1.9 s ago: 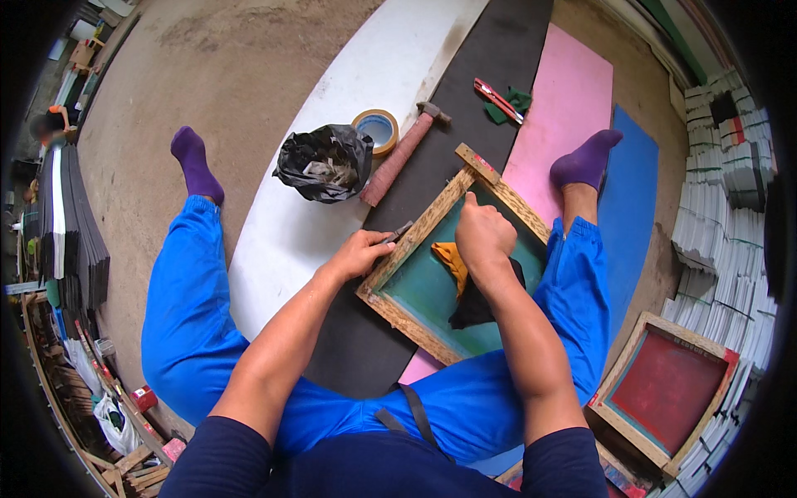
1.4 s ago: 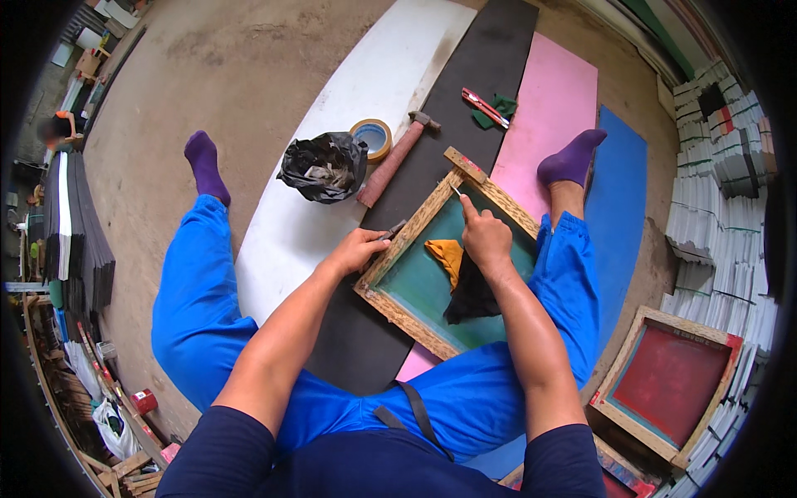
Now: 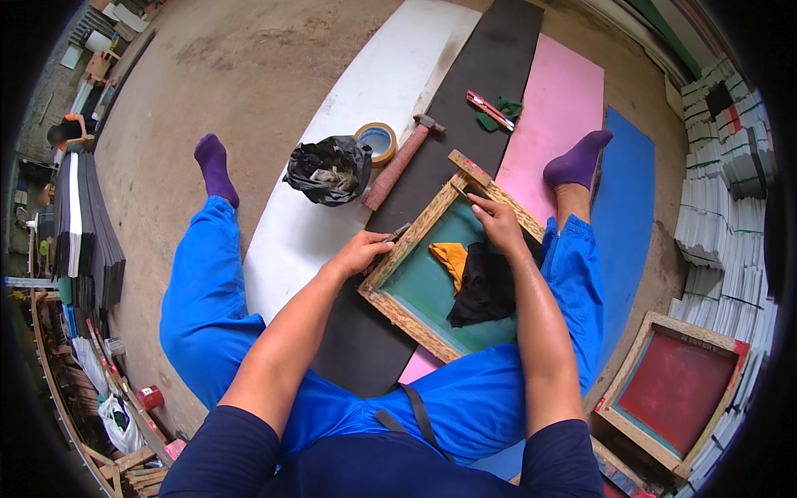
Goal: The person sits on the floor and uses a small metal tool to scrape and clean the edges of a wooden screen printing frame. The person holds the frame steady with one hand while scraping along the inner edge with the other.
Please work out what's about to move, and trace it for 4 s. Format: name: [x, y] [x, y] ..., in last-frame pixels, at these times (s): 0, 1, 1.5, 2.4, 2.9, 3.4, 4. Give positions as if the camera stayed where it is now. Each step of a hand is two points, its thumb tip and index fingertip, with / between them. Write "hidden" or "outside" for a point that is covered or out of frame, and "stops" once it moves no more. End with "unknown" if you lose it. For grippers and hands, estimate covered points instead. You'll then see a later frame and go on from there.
right hand: [471, 207]/[466, 196] [465, 222]/[463, 205] [469, 215]/[465, 201] [466, 212]/[463, 205] stops

